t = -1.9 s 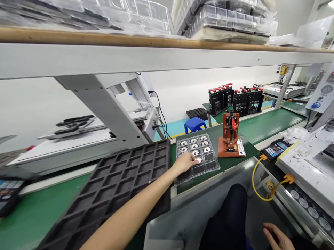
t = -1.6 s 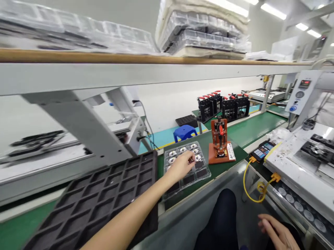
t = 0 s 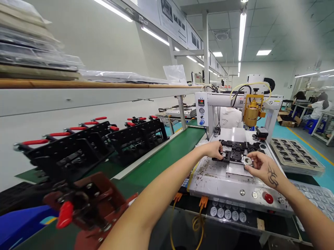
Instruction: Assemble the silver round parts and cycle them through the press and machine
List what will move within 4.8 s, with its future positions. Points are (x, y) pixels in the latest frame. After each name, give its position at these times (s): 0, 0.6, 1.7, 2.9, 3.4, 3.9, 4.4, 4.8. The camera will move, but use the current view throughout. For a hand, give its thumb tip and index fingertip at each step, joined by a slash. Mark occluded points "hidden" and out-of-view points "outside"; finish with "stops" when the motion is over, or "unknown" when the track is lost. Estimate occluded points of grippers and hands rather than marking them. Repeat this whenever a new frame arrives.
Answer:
silver watch case: (247, 161) (220, 156) (222, 147) stops
silver watch case: (223, 154) (201, 150) (239, 232) (227, 228) (220, 243) outside outside outside
round silver case back: hidden hidden hidden (252, 241) outside outside outside outside
left hand: (222, 158)/(222, 153) (204, 156)/(203, 148) (239, 244)/(245, 229) (234, 240)/(227, 223) (218, 242)/(224, 229) (216, 249)/(225, 232) outside/(227, 234) outside/(227, 238)
right hand: (246, 166)/(247, 159) (220, 156)/(223, 156) (250, 223)/(245, 221) (248, 233)/(252, 237) (237, 240)/outside (226, 247)/outside (227, 249)/outside outside

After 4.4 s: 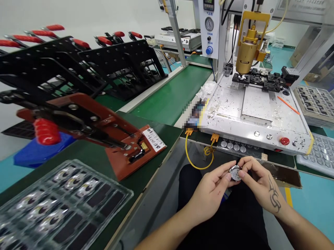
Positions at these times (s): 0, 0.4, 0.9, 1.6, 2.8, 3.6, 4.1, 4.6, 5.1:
silver watch case: (235, 173) (234, 170) (224, 166) (189, 152) (136, 150) (133, 157) stops
silver watch case: hidden hidden hidden hidden (83, 179) hidden outside outside outside
silver watch case: (52, 220) (52, 220) (52, 220) (52, 220) (52, 220) (52, 220) (52, 220) hidden (182, 177)
round silver case back: (236, 174) (234, 170) (225, 164) (200, 145) (146, 146) outside hidden hidden hidden
red press lever handle: (47, 131) (47, 131) (47, 131) (66, 130) (19, 70) outside (40, 129) stops
left hand: (235, 173)/(239, 161) (235, 176)/(237, 163) (226, 170)/(221, 164) (40, 131)/(57, 156) (97, 179)/(98, 171) unknown
right hand: (240, 170)/(243, 177) (238, 171)/(243, 175) (226, 166)/(229, 168) (193, 161)/(186, 149) (135, 154)/(140, 149) unknown

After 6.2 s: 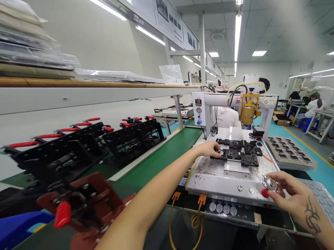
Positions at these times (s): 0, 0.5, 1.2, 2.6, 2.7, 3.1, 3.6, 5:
silver watch case: (220, 152) (208, 142) (193, 174) (230, 228) (231, 223) (228, 226) (213, 239) outside
silver watch case: (270, 183) (222, 150) (223, 139) stops
round silver case back: hidden hidden hidden hidden hidden (247, 226) (232, 238) outside
left hand: (220, 158)/(219, 153) (211, 146)/(211, 140) (198, 181)/(196, 170) (230, 241)/(234, 226) (231, 234)/(235, 221) (233, 240)/(230, 221) (213, 237)/(219, 227) outside/(218, 237)
right hand: (267, 188)/(266, 177) (220, 155)/(222, 151) (237, 152)/(235, 150) (244, 236)/(240, 238) (251, 233)/(248, 235) (246, 223)/(246, 223) (232, 231)/(238, 242) (240, 244)/outside

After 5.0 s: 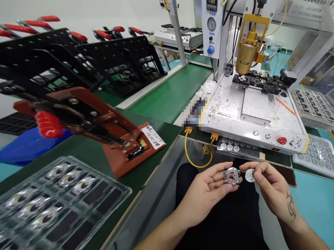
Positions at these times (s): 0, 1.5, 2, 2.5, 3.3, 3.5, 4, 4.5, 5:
silver watch case: (233, 176) (234, 179) (235, 179) (234, 176) (232, 175) (232, 175) (231, 172) (227, 167) (223, 170)
round silver case back: (250, 176) (252, 178) (252, 179) (248, 173) (232, 176) (233, 176) (231, 172) (227, 168) (223, 170)
left hand: (236, 187)/(233, 164) (237, 189)/(235, 169) (240, 191)/(236, 169) (236, 183)/(234, 165) (233, 175)/(236, 166) (233, 175)/(237, 166) (233, 177)/(235, 167) (229, 172)/(226, 161) (224, 174)/(227, 175)
right hand: (255, 173)/(256, 180) (257, 176)/(257, 183) (256, 176)/(257, 182) (252, 171)/(253, 178) (236, 172)/(240, 180) (236, 172)/(240, 179) (234, 172)/(243, 178) (229, 167)/(230, 168) (225, 170)/(229, 174)

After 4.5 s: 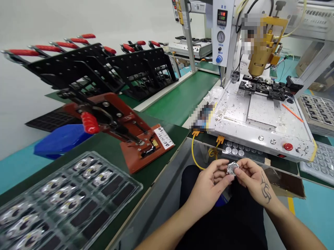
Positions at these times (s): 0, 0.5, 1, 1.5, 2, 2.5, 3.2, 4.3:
silver watch case: (232, 169) (228, 171) (217, 171) (178, 148) (151, 141) (142, 149) (136, 154) (136, 154)
silver watch case: hidden hidden hidden (125, 157) (132, 152) (77, 176) outside (78, 228)
round silver case back: hidden hidden hidden (124, 156) (102, 165) (77, 176) outside (77, 228)
round silver case back: (232, 169) (228, 171) (213, 174) (163, 154) (138, 145) (129, 152) (98, 165) hidden
red press lever handle: (90, 123) (90, 123) (90, 123) (28, 53) (76, 73) (76, 73) (25, 57) (57, 129)
left hand: (234, 174)/(231, 164) (229, 175)/(232, 177) (205, 162)/(207, 162) outside (141, 154)/(140, 154) (106, 173)/(108, 166) (3, 243)/(18, 212) (118, 220)/(109, 197)
right hand: (234, 169)/(235, 171) (230, 171)/(234, 176) (222, 175)/(213, 161) (181, 153)/(179, 141) (156, 147)/(154, 143) (143, 153)/(146, 148) outside (109, 202)/(122, 200)

